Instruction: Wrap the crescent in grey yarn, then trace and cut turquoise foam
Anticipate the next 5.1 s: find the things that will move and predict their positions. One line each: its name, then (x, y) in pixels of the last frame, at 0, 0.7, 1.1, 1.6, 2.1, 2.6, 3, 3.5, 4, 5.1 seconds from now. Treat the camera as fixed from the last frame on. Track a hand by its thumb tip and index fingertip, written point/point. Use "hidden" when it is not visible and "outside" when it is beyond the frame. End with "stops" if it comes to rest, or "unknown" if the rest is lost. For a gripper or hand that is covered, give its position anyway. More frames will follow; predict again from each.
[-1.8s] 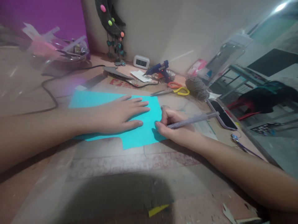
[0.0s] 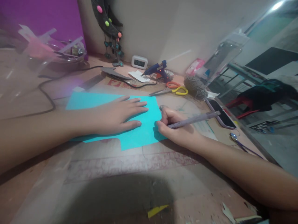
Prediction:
turquoise foam sheet: (118, 119) (118, 119) (118, 119) (118, 119) (118, 119) (118, 119) (118, 119) (118, 119) (122, 120) (124, 123)
lavender pen: (192, 121) (193, 121) (195, 125) (192, 126) (193, 123) (196, 122) (194, 123) (194, 120) (196, 112) (186, 120)
left hand: (141, 125)/(147, 111) (141, 124)/(147, 110) (142, 124)/(147, 111) (142, 124)/(147, 111) (141, 124)/(147, 111) (141, 124)/(147, 111) (142, 124)/(147, 111) (141, 124)/(146, 111) (139, 121)/(145, 111) (132, 105)/(132, 100)
right hand: (157, 124)/(167, 126) (158, 124)/(169, 126) (155, 130)/(169, 132) (153, 132)/(167, 133) (157, 131)/(169, 133) (160, 127)/(171, 131) (157, 129)/(170, 132) (157, 126)/(169, 129) (163, 105)/(165, 112) (158, 113)/(159, 116)

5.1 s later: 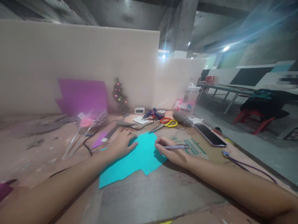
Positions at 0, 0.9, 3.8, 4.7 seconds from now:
turquoise foam sheet: (134, 158) (134, 159) (153, 144) (159, 146)
lavender pen: (175, 147) (178, 140) (180, 137) (169, 150)
left hand: (137, 143)/(137, 139) (138, 142)/(137, 138) (134, 136)/(138, 132) (146, 158)/(150, 144)
right hand: (154, 146)/(156, 147) (160, 137)/(162, 139) (163, 131)/(160, 136) (147, 159)/(156, 159)

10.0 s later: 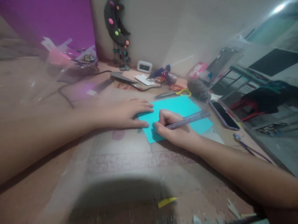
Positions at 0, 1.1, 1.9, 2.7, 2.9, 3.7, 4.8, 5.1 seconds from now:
right hand: (157, 125)/(166, 127) (152, 127)/(163, 129) (151, 126)/(161, 129) (154, 126)/(165, 129) (153, 129)/(163, 132) (154, 132)/(164, 133) (155, 132)/(166, 133) (157, 130)/(167, 131)

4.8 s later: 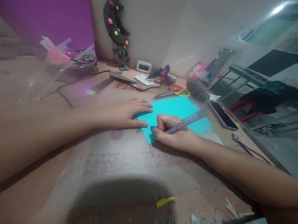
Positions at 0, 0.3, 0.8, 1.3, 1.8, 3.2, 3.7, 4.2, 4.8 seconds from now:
lavender pen: (186, 123) (186, 120) (199, 114) (195, 127) (197, 122) (196, 122) (193, 123) (194, 118) (196, 120)
right hand: (154, 132)/(165, 133) (156, 130)/(166, 131) (158, 119)/(170, 122) (158, 129)/(168, 129) (162, 125)/(173, 128) (164, 125)/(174, 128) (160, 126)/(171, 129) (163, 126)/(174, 128) (161, 123)/(172, 127)

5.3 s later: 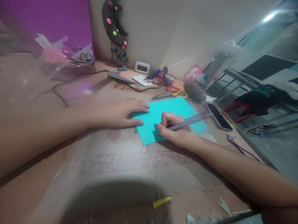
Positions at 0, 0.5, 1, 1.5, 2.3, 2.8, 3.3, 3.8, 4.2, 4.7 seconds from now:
lavender pen: (188, 122) (187, 123) (191, 120) (189, 122) (195, 118) (189, 123) (187, 125) (189, 122) (194, 124) (190, 126)
right hand: (157, 127)/(167, 130) (157, 124)/(167, 127) (160, 124)/(170, 127) (159, 124)/(169, 128) (162, 123)/(173, 127) (158, 127)/(168, 130) (155, 128)/(165, 131) (158, 128)/(168, 130) stops

